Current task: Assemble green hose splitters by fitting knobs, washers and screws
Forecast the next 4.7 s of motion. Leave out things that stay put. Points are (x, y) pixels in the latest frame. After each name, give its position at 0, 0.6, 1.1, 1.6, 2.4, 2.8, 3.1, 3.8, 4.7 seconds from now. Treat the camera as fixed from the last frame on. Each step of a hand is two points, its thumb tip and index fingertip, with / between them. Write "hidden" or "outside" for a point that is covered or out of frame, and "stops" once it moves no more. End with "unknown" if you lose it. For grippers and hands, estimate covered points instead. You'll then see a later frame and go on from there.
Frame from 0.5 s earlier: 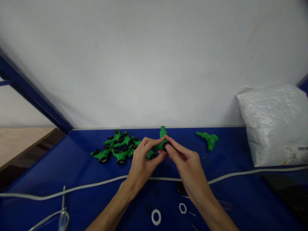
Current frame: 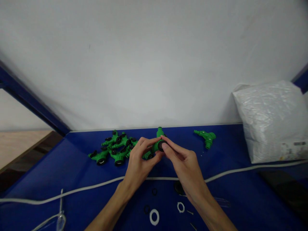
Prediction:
green hose splitter: (157, 145) (155, 143) (157, 149) (156, 150) (156, 151) (154, 149) (154, 146) (153, 147) (128, 144)
left hand: (160, 152)/(162, 140) (159, 150)/(157, 138) (163, 156)/(163, 146) (159, 155)/(162, 146) (159, 157)/(162, 146) (160, 151)/(158, 144) (159, 149)/(157, 141) (155, 147)/(157, 144) (133, 149)/(130, 137)
right hand: (163, 144)/(161, 136) (163, 144)/(159, 136) (161, 148)/(161, 140) (163, 148)/(161, 141) (167, 151)/(161, 145) (167, 144)/(160, 143) (162, 150)/(159, 141) (160, 154)/(153, 146) (167, 144)/(163, 140)

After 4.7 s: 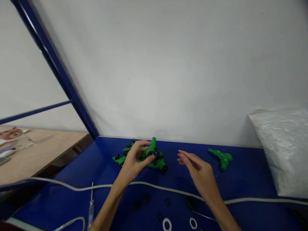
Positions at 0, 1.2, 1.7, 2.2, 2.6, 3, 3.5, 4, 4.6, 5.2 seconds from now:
green hose splitter: (150, 151) (151, 172) (151, 168) (149, 159) (156, 171) (155, 171) (146, 164) stops
green hose splitter: (223, 158) (223, 158) (223, 158) (223, 158) (223, 158) (223, 158) (223, 157) (189, 162) (133, 170) (169, 158)
black knob: (146, 200) (146, 200) (146, 200) (146, 200) (146, 200) (146, 200) hidden hidden (152, 205) (185, 154)
left hand: (154, 156)/(152, 145) (155, 179)/(159, 174) (151, 178)/(146, 168) (149, 165)/(144, 167) (153, 173)/(149, 176) (150, 176)/(147, 179) (145, 202)/(151, 186) (154, 185)/(158, 172) (131, 160)/(139, 157) (168, 149)/(176, 149)
right hand: (182, 156)/(178, 152) (169, 169)/(165, 167) (167, 170)/(163, 170) (166, 171)/(162, 170) (164, 172)/(161, 163) (162, 172)/(159, 163) (220, 156)/(223, 151) unknown

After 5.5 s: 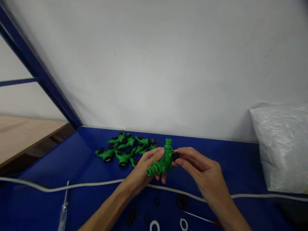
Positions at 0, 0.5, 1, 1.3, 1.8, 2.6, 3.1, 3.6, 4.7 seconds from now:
green hose splitter: (164, 160) (164, 163) (167, 164) (167, 166) (166, 169) (157, 172) (150, 177) (151, 183) (157, 187)
black knob: (176, 156) (175, 157) (176, 157) (174, 157) (171, 156) (165, 158) (157, 158) (159, 164) (169, 173)
small metal screw: outside outside outside outside outside outside outside (189, 217) (172, 172)
left hand: (165, 148)/(173, 157) (166, 150)/(171, 153) (168, 153)/(170, 152) (168, 154)/(168, 169) (172, 158)/(173, 155) (165, 152)/(166, 162) (155, 152)/(164, 160) (155, 158)/(165, 167) (168, 172)/(173, 175)
right hand: (177, 159)/(175, 155) (176, 159)/(174, 154) (175, 159)/(174, 157) (180, 161)/(171, 159) (176, 161)/(168, 157) (169, 162)/(163, 152) outside (197, 230)/(189, 227) (171, 177)/(175, 178)

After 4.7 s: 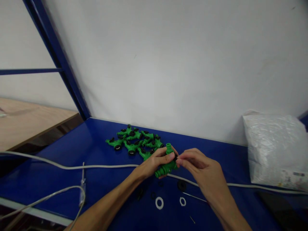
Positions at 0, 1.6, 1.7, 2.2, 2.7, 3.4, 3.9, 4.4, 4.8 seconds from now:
green hose splitter: (167, 164) (164, 159) (165, 159) (165, 161) (165, 160) (164, 160) (163, 160) (164, 155) (162, 151)
black knob: (175, 157) (170, 152) (171, 152) (172, 154) (172, 154) (172, 153) (171, 152) (169, 147) (167, 143)
small metal screw: (177, 158) (171, 152) (172, 152) (174, 154) hidden hidden hidden hidden hidden
red-handled screwdriver: (202, 200) (220, 186) (211, 175) (199, 168) (201, 162) (196, 157) (192, 153) (188, 147) (182, 142)
left hand: (176, 155)/(178, 160) (168, 146)/(173, 154) (170, 147)/(174, 155) (172, 150)/(175, 155) (173, 149)/(174, 154) (173, 149)/(174, 154) (170, 146)/(172, 153) (164, 138)/(176, 144) (161, 134)/(171, 142)
right hand: (177, 159)/(180, 161) (230, 207)/(217, 190) (227, 197)/(209, 184) (225, 187)/(193, 175) (223, 179)/(195, 157) (200, 157)/(197, 160) (204, 154)/(190, 150) (192, 148)/(186, 148) (191, 140)/(182, 145)

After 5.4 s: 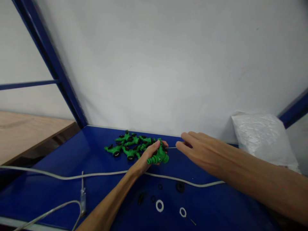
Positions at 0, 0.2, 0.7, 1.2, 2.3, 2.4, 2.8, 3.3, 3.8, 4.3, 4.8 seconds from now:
black knob: (165, 149) (165, 149) (164, 149) (164, 149) (164, 152) (164, 152) (166, 154) (166, 153) (166, 154) (166, 154) (167, 157)
red-handled screwdriver: (178, 148) (180, 148) (179, 149) (183, 152) (181, 154) (182, 155) (183, 160) (192, 162) (190, 162) (188, 164) (187, 164)
left hand: (159, 140)/(168, 147) (160, 141)/(169, 147) (159, 141)/(169, 146) (160, 141)/(169, 147) (160, 143)/(169, 146) (161, 144)/(170, 146) (162, 145)/(171, 147) (164, 145)/(171, 145) (164, 146)/(172, 146) (162, 145)/(172, 146) (165, 148)/(173, 147)
right hand: (186, 146)/(178, 148) (186, 148)/(182, 150) (186, 152)/(176, 149) (186, 153)/(180, 155) (179, 153)/(180, 159) (180, 151)/(179, 158) (198, 168)/(179, 162) (184, 162)/(179, 160) (184, 163)/(179, 164) (199, 167)/(177, 158) (183, 163)/(180, 167)

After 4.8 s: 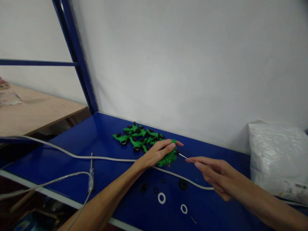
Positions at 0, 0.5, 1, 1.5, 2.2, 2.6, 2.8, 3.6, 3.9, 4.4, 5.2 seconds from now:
green hose splitter: (169, 156) (160, 136) (167, 143) (172, 146) (171, 147) (172, 148) (174, 151) (174, 150) (174, 150) (173, 149) (172, 148)
black knob: (177, 152) (162, 128) (172, 136) (178, 139) (179, 141) (179, 144) (181, 147) (181, 146) (181, 146) (179, 142) (179, 140)
black knob: (144, 188) (144, 188) (178, 148) (184, 148) (179, 150) (176, 151) (179, 152) (180, 153) (180, 153) (180, 151) (182, 151)
red-handled screwdriver: (196, 163) (152, 191) (191, 151) (197, 155) (195, 165) (192, 168) (195, 165) (194, 165) (196, 164) (193, 161) (191, 160)
left hand: (177, 143)/(184, 144) (158, 125)/(165, 128) (169, 132)/(177, 134) (176, 136)/(180, 137) (178, 139)/(181, 145) (178, 141)/(179, 150) (181, 144)/(181, 152) (181, 143)/(182, 149) (180, 143)/(181, 153) (178, 140)/(179, 140) (176, 137)/(180, 139)
right hand: (194, 161)/(187, 164) (149, 194)/(141, 182) (180, 147)/(174, 146) (186, 149)/(183, 145) (181, 156)/(178, 148) (182, 159)/(176, 150) (182, 156)/(177, 151) (179, 158)/(178, 154) (179, 156)/(179, 151) (179, 153)/(179, 152) (182, 152)/(178, 149)

